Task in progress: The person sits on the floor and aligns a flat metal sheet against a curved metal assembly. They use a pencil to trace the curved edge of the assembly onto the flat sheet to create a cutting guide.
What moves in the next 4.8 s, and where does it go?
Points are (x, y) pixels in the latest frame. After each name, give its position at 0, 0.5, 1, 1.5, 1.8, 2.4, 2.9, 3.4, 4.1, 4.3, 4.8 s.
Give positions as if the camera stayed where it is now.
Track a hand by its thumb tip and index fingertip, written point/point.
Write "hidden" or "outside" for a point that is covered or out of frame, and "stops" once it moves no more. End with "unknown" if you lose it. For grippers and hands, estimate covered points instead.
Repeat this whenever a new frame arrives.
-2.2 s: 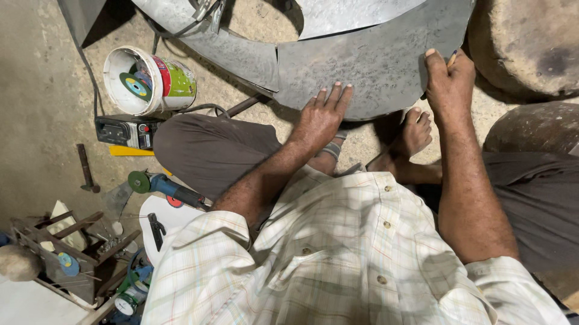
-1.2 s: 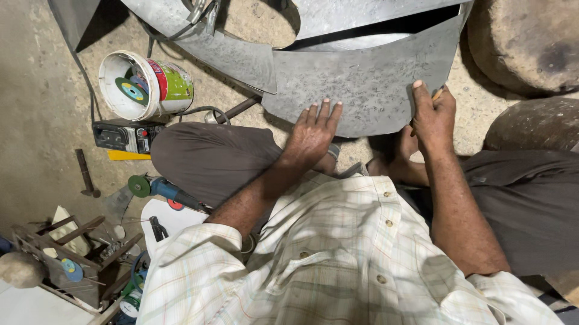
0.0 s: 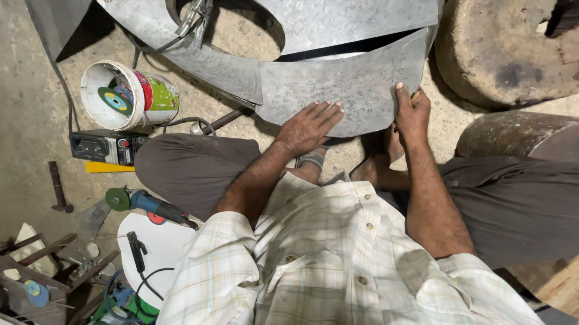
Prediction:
flat curved-cut grey metal sheet: (337, 92) (340, 88) (343, 83) (340, 86) (338, 85) (334, 86) (336, 86) (337, 87) (340, 84) (345, 82) (347, 84)
orange pencil: (414, 95) (418, 98) (414, 90) hidden hidden hidden outside outside outside (453, 35) (429, 79)
left hand: (328, 137)/(341, 111) (332, 138)/(342, 109) (320, 130)/(336, 104) (330, 135)/(340, 106) (339, 142)/(340, 105) (399, 140)/(398, 98) (401, 138)/(406, 103) (393, 144)/(408, 105) (389, 127)/(411, 97) (380, 120)/(410, 95) (388, 130)/(403, 96)
right hand: (399, 86)/(396, 93) (403, 84)/(400, 80) (400, 78)/(400, 77) (400, 83)/(406, 88) (405, 80)/(408, 85) (404, 78)/(411, 89) (445, 2)/outside (421, 37)/outside (428, 37)/outside (423, 58)/(450, 50) (408, 93)/(426, 101)

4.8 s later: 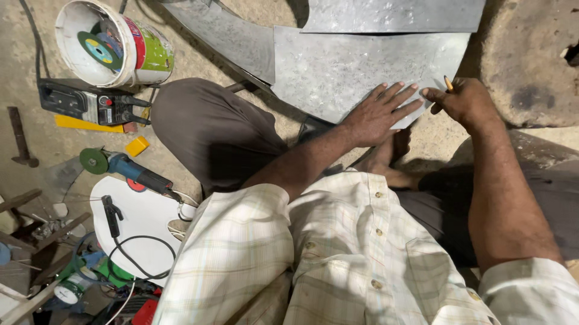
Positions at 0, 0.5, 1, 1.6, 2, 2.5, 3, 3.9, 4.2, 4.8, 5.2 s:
flat curved-cut grey metal sheet: (364, 75) (363, 77) (364, 82) (360, 81) (357, 76) (351, 80) (348, 88) (349, 80) stops
orange pencil: (449, 85) (446, 89) (443, 93) (441, 91) (437, 86) (425, 97) (421, 107) (454, 79) (452, 79) hidden hidden
left hand: (396, 130)/(420, 99) (391, 92)/(383, 49) (348, 67)/(332, 19) (382, 116)/(377, 68) (398, 146)/(405, 98) (382, 134)/(410, 110) (382, 139)/(408, 117) (385, 130)/(413, 110) (384, 142)/(402, 108) (393, 124)/(399, 101) (401, 122)/(400, 100)
right hand: (424, 96)/(440, 107) (422, 93)/(431, 99) (418, 98)/(425, 104) (417, 94)/(423, 98) (417, 89)/(432, 97) (409, 97)/(432, 105) (407, 105)/(431, 114) (441, 60)/(452, 71) (448, 54)/(450, 67) (462, 68)/(444, 77) (466, 66)/(446, 75)

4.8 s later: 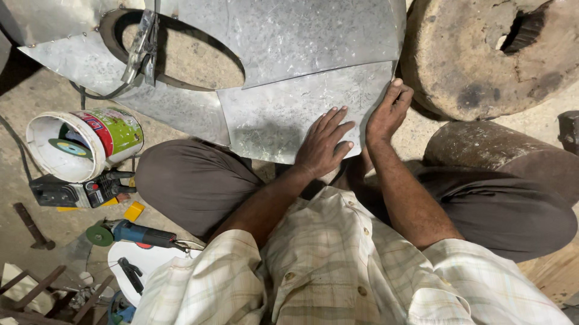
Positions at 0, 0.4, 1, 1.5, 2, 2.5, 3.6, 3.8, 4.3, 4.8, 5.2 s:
flat curved-cut grey metal sheet: (301, 114) (301, 115) (302, 115) (302, 114) (305, 112) (303, 115) (303, 124) (301, 122) (312, 113) stops
orange pencil: hidden hidden (394, 99) (394, 94) (396, 93) (424, 77) (316, 129) (305, 128) (311, 127) (299, 136) (285, 107)
left hand: (352, 146)/(353, 122) (361, 140)/(355, 120) (358, 142)/(359, 114) (357, 141)/(359, 111) (363, 139)/(361, 109) (375, 153)/(367, 113) (375, 154)/(368, 120) (377, 150)/(369, 115) (355, 130)/(341, 126) (378, 150)/(372, 113) (381, 147)/(374, 109)
right hand: (401, 82)/(391, 88) (403, 81)/(391, 87) (395, 85)/(388, 92) (380, 75)/(388, 84) (390, 73)/(390, 83) (433, 70)/(420, 75) (316, 150)/(312, 125) (315, 151)/(309, 130) (323, 145)/(314, 131) (307, 156)/(302, 144) (303, 131)/(291, 112)

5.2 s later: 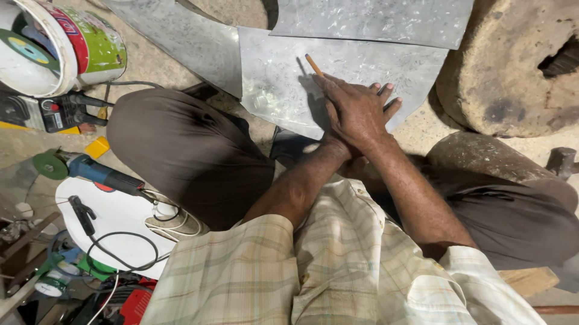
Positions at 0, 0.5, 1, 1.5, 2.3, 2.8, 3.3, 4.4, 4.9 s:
orange pencil: (316, 68) (332, 27) (305, 84) (317, 57) (274, 43) (302, 43) (300, 39) (375, 43) (394, 46)
left hand: (395, 138)/(399, 97) (387, 135)/(394, 106) (387, 139)/(390, 107) (390, 139)/(396, 101) stops
right hand: (326, 100)/(320, 76) (348, 45)/(342, 33) (322, 85)/(326, 81) (305, 57)/(302, 46) (276, 55)/(284, 55) (306, 54)/(315, 49) (296, 45)/(305, 43) (388, 52)/(390, 44) (464, 65)/(465, 58)

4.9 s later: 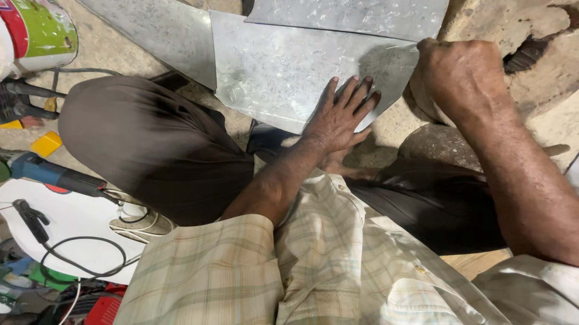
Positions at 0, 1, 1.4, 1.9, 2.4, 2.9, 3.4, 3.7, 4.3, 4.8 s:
orange pencil: (371, 37) (412, 44) (393, 42) (378, 40) (365, 38) (360, 38) (348, 38) (319, 34) (300, 33) (263, 30)
right hand: (437, 60)/(438, 52) (415, 55)/(441, 53) (400, 53)/(415, 46) (385, 44)/(397, 43) (371, 46)/(386, 43) (369, 50)/(384, 47) (358, 49)/(372, 45) (329, 44)/(337, 32) (318, 42)/(321, 33) (287, 40)/(278, 27)

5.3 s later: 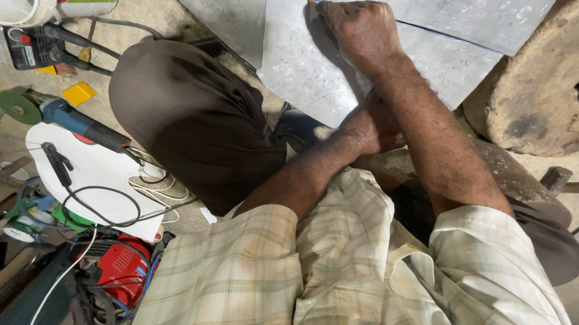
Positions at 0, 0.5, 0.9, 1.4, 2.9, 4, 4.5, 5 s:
orange pencil: (314, 4) (306, 1) hidden hidden hidden hidden hidden (349, 78)
left hand: (404, 134)/(420, 101) (416, 136)/(429, 94) (416, 144)/(427, 99) (421, 143)/(431, 97) (425, 133)/(435, 95) (425, 142)/(434, 94) (424, 138)/(433, 91) (428, 131)/(435, 86)
right hand: (332, 21)/(329, 6) (325, 17)/(321, 5) outside (291, 13)/(295, 10) (291, 24)/(291, 15) (277, 50)/(275, 40) (274, 65)/(274, 55) (350, 88)/(349, 74)

